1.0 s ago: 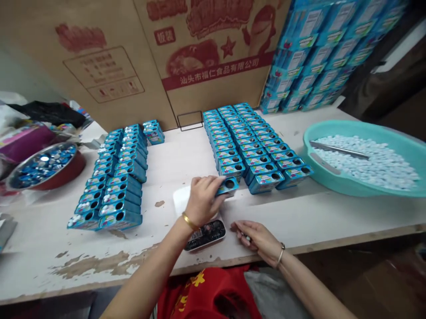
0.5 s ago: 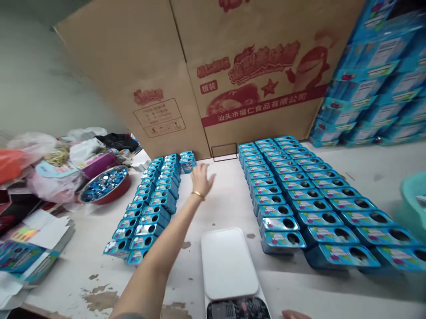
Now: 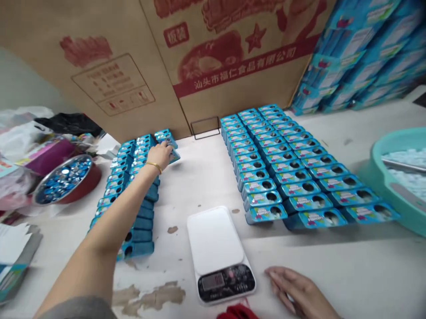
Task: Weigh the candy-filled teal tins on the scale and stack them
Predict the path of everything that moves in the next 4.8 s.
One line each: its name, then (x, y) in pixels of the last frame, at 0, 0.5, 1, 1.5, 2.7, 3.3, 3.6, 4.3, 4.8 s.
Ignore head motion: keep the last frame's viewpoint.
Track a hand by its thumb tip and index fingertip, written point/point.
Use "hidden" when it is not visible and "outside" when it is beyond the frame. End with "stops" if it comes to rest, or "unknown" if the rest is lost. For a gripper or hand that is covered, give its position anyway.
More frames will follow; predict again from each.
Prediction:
teal candy tin: (171, 157) (222, 244) (216, 240) stops
small handful of white candies: (302, 317) (304, 317) (300, 309) (237, 244) hidden (231, 237) (242, 251) (271, 286) (291, 311)
left hand: (173, 157)/(172, 155) (227, 249)/(223, 233) (187, 286)/(181, 273) (189, 291)/(182, 276) (189, 290)/(186, 278) stops
right hand: (273, 276)/(267, 279) (285, 289)/(279, 286) (290, 309)/(285, 294) (225, 253)/(226, 246) (260, 293)/(262, 284) (215, 243)/(214, 228) (240, 263)/(241, 254) (233, 273)/(232, 231) (277, 290)/(279, 284)

